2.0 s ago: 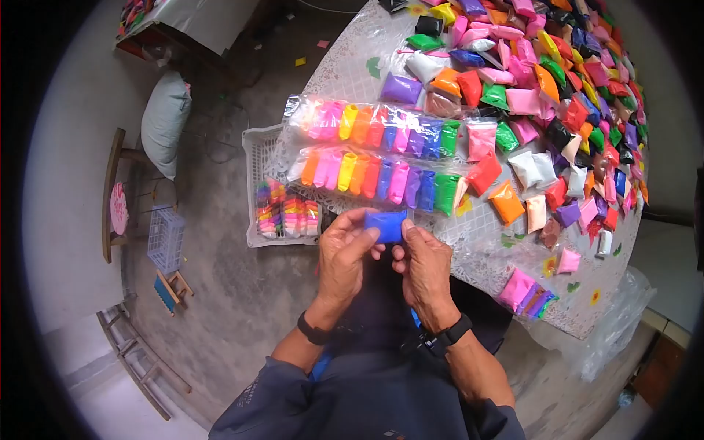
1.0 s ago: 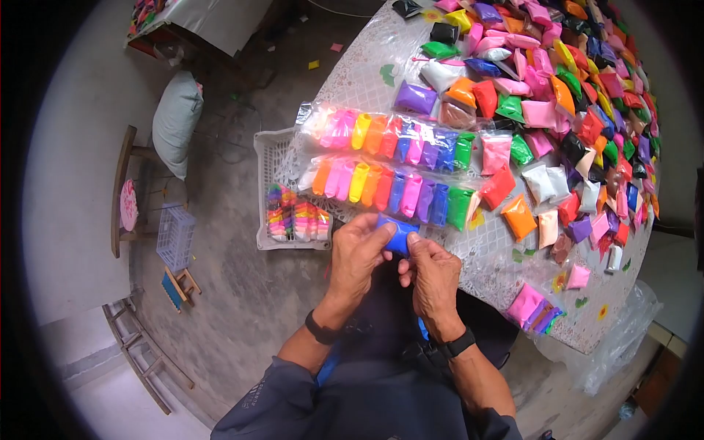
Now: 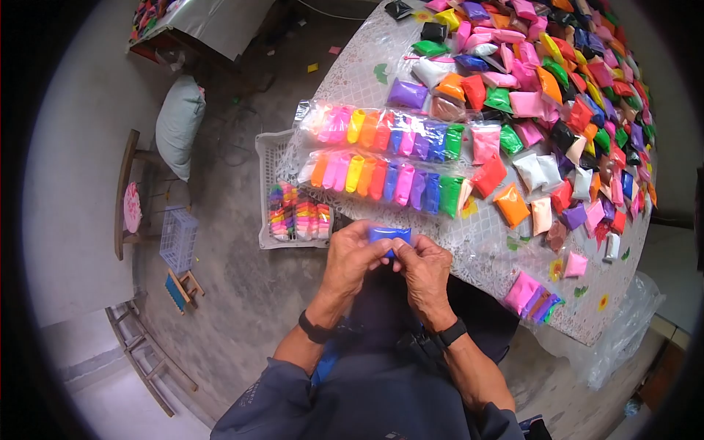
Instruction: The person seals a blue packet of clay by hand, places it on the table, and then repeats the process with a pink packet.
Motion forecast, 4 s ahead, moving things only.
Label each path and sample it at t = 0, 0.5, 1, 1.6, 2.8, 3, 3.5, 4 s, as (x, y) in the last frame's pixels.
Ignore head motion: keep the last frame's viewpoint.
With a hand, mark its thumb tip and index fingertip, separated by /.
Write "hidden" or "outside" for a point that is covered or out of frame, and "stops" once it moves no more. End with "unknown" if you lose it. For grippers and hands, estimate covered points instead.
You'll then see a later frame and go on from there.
blue clay packet: (391, 238) (391, 266) (413, 309) (455, 346) (479, 359) (476, 357) (477, 348) (465, 350)
left hand: (390, 238)/(386, 230) (389, 264)/(386, 259) (414, 316)/(412, 310) (457, 353)/(458, 338) (486, 354)/(481, 350) (480, 352)/(478, 348) (484, 363)/(484, 345) (466, 356)/(471, 343)
right hand: (397, 238)/(394, 241) (400, 263)/(394, 265) (411, 313)/(411, 304) (456, 345)/(454, 339) (487, 354)/(480, 357) (485, 349)/(479, 354) (485, 342)/(479, 347) (470, 351)/(468, 350)

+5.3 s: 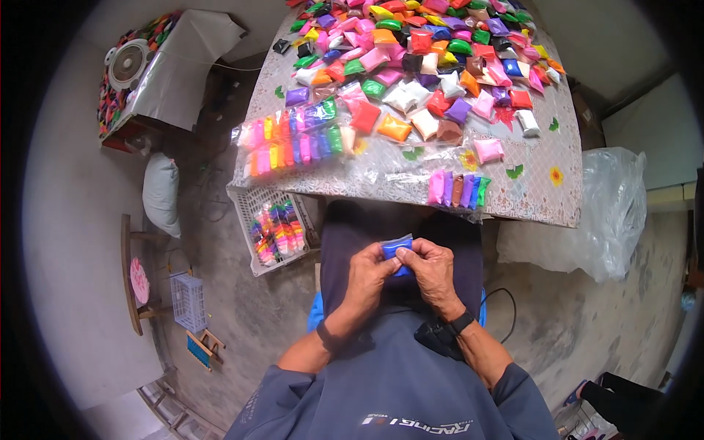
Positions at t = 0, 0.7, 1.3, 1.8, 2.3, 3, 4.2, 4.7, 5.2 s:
left hand: (400, 257)/(401, 246) (391, 247)/(391, 233) (394, 250)/(391, 241) (395, 259)/(393, 248) (397, 268)/(397, 257) (397, 259)/(394, 257) (399, 252)/(397, 248) (399, 243)/(397, 242) (403, 250)/(398, 251)
right hand: (400, 250)/(398, 249) (396, 253)/(394, 250) (396, 255)/(393, 256) (398, 260)/(398, 262) (400, 269)/(402, 272) (401, 265)/(403, 269) (406, 255)/(405, 261) (403, 250)/(404, 259) (411, 247)/(409, 258)

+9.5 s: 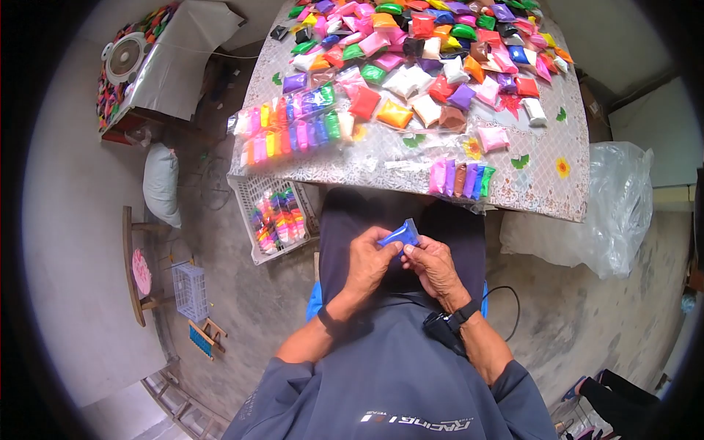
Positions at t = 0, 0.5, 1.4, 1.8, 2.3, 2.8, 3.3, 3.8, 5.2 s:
blue clay packet: (403, 238) (403, 248) (403, 255) (404, 253) (408, 249) (403, 248) stops
left hand: (401, 240)/(397, 236) (401, 255)/(397, 244) (394, 250)/(395, 245) (397, 253)/(397, 246) (403, 246)/(401, 240) stops

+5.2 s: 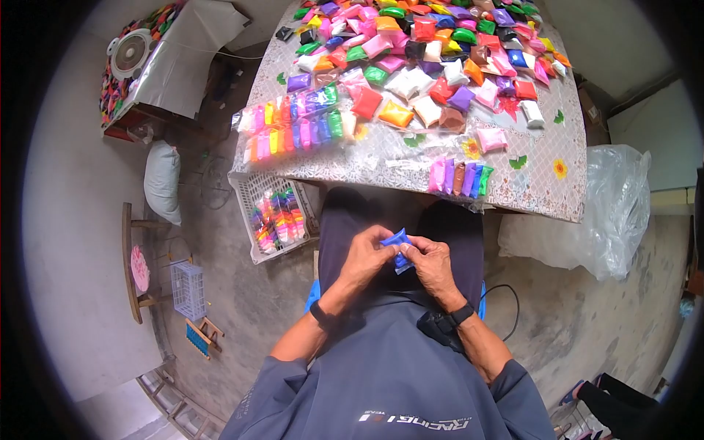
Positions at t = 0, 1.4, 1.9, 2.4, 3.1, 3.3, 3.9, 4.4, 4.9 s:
left hand: (398, 244)/(395, 238) (396, 255)/(395, 249) (399, 257)/(396, 251) (401, 262)/(398, 257) (398, 252)/(396, 248) (404, 254)/(401, 248) (403, 246)/(402, 244) stops
right hand: (402, 243)/(396, 237) (409, 245)/(408, 239) (407, 251)/(404, 251) (406, 255)/(402, 257) (407, 250)/(405, 246) (408, 249)/(406, 247) (408, 244)/(405, 243) (409, 248)/(408, 251) (414, 243)/(411, 257)

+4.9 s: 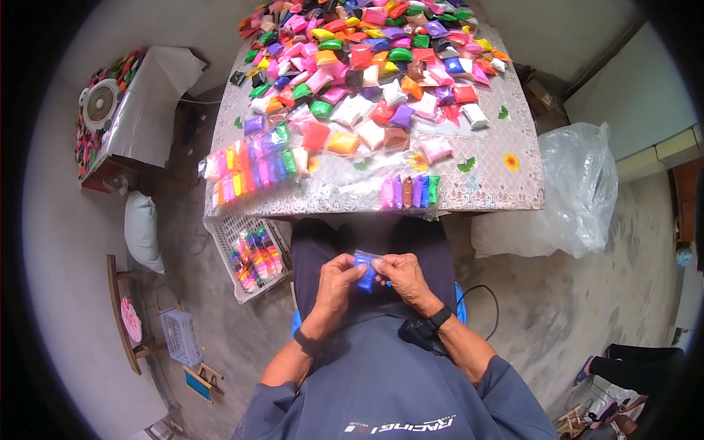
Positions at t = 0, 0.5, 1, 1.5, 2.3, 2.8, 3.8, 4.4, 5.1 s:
right hand: (375, 259)/(374, 273) (366, 265)/(368, 267) (368, 273)/(365, 271) (362, 277)/(361, 280) (363, 270)/(372, 283) (363, 266)/(373, 281) (367, 259)/(369, 268) (364, 267)/(362, 264) (367, 262)/(365, 263)

